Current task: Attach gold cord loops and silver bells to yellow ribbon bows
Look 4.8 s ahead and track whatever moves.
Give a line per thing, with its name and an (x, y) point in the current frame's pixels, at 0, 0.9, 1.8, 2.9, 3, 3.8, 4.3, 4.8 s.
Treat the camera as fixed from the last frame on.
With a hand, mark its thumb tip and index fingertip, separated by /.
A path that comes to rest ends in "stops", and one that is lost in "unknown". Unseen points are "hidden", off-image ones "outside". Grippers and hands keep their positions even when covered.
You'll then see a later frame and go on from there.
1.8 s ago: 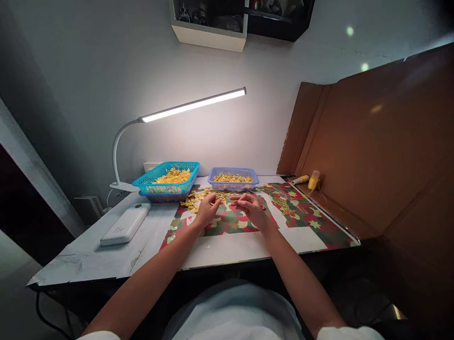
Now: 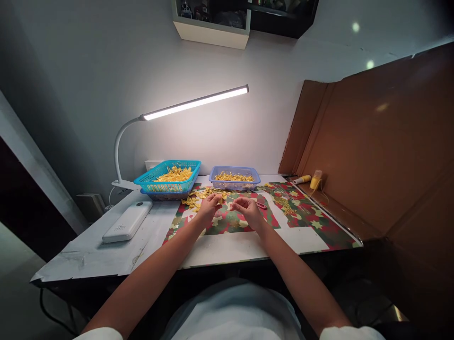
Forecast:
left hand: (223, 195)/(219, 200) (229, 200)/(228, 202) (228, 200)/(223, 208) (229, 201)/(224, 207) (229, 201)/(224, 207) (228, 202)/(227, 204) (228, 201)/(224, 207) (229, 202)/(225, 208)

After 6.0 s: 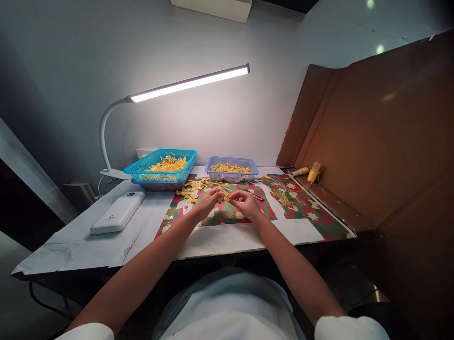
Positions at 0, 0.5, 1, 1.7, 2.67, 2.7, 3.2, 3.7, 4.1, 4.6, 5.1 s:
right hand: (228, 200)/(229, 200) (230, 199)/(230, 201) (237, 190)/(237, 193) (232, 195)/(232, 197) (233, 200)/(233, 203) (233, 200)/(233, 203) (233, 200)/(234, 205) (232, 199)/(233, 204) (231, 199)/(232, 203) (229, 198)/(231, 200) (229, 197)/(231, 199)

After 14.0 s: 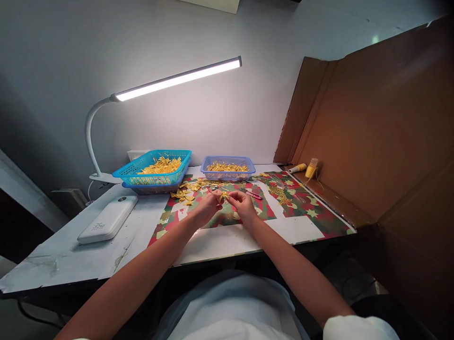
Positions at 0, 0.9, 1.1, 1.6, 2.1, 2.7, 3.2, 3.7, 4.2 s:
right hand: (226, 196)/(227, 198) (227, 198)/(227, 200) (227, 198)/(227, 200) (228, 198)/(227, 199) (224, 198)/(225, 199) (227, 195)/(228, 193) (224, 201)/(225, 197) (232, 193)/(234, 192) (230, 198)/(230, 196)

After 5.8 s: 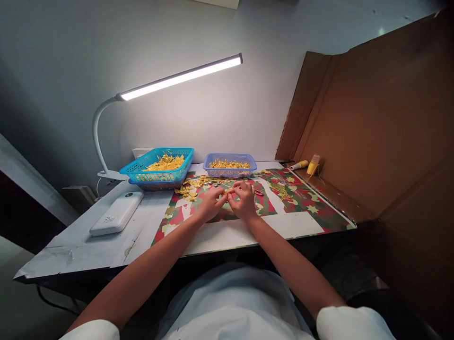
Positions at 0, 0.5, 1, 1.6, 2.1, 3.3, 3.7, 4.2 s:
left hand: (228, 194)/(220, 202) (226, 193)/(221, 201) (224, 193)/(219, 200) (224, 193)/(220, 199) (226, 192)/(223, 190) (228, 195)/(226, 193) stops
right hand: (229, 194)/(227, 196) (240, 183)/(238, 187) (248, 181)/(245, 184) (250, 180)/(248, 182) (242, 184)/(241, 183) (231, 195)/(230, 197) stops

